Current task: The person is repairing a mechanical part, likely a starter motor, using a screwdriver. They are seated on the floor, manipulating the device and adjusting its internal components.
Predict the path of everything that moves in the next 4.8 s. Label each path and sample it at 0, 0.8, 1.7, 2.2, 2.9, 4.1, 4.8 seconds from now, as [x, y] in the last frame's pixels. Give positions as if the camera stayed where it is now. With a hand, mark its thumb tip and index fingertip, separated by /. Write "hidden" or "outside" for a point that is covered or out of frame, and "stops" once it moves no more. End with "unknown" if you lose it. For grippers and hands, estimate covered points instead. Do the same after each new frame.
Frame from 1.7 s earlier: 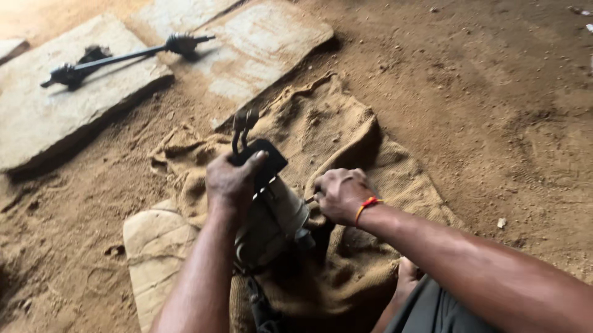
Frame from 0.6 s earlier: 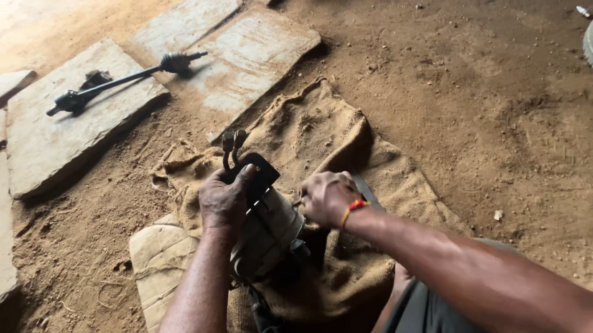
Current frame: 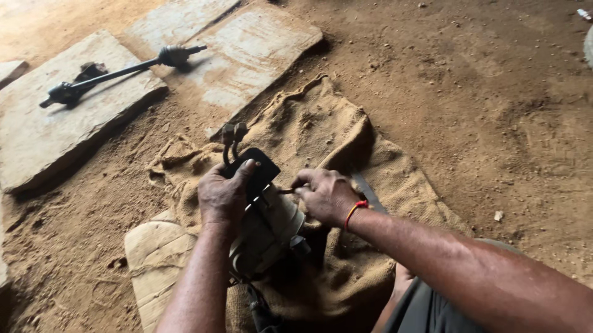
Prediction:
grey metal motor assembly with black bracket: [262, 216] [265, 216] [262, 212] [253, 206] [242, 218] [252, 214] [253, 211]
small screwdriver: [298, 191] [307, 195] [294, 190] [292, 192] [275, 203] [275, 242] [273, 240]
left hand: [253, 162]/[249, 166] [255, 158]/[253, 162] [252, 160]/[249, 164] [232, 149]/[229, 165] [199, 166]/[211, 173] [209, 163]/[208, 178] [206, 167]/[210, 180]
right hand: [299, 191]/[297, 194] [309, 194]/[309, 193] [298, 191]/[294, 191] [295, 192]/[294, 193] [276, 208]/[279, 202] [285, 249]/[287, 241] [282, 248]/[285, 246]

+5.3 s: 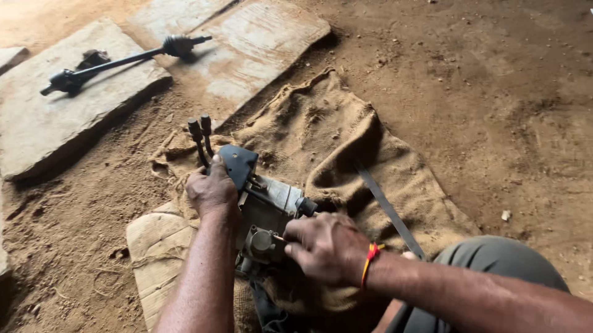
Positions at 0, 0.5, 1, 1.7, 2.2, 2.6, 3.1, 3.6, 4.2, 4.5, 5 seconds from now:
grey metal motor assembly with black bracket: [263, 206] [269, 205] [267, 204] [264, 203] [275, 202] [282, 208] [268, 206] [261, 205] [270, 205] [267, 204] [262, 204]
small screwdriver: [286, 240] [294, 235] [301, 239] [288, 244] [277, 255] [287, 262] [292, 279] [280, 260] [274, 258] [298, 255] [292, 256]
left hand: [218, 155]/[221, 170] [222, 157]/[222, 175] [221, 158]/[224, 173] [219, 154]/[223, 169] [227, 153]/[235, 164] [232, 152]/[235, 167] [217, 152]/[221, 165] [215, 153]/[217, 172] [220, 155]/[224, 170] [215, 156]/[220, 166] [213, 155]/[219, 166]
right hand: [287, 244]/[294, 242] [297, 248]/[300, 245] [307, 254]/[311, 251] [294, 255]/[298, 249] [283, 269]/[294, 272] [285, 265]/[303, 274] [303, 294]/[317, 296] [295, 272]/[311, 275] [284, 276]/[292, 271] [299, 264]/[322, 275] [302, 265]/[323, 273]

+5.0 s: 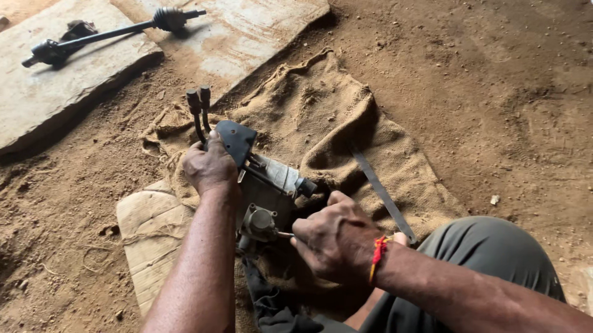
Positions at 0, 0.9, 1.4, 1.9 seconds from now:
grey metal motor assembly with black bracket: [262, 186] [263, 185] [265, 191] [258, 201]
small screwdriver: [292, 236] [299, 230] [296, 228] [303, 243]
right hand: [302, 245]/[322, 253] [293, 241]/[313, 245] [302, 231]/[324, 242] [310, 231]/[318, 226]

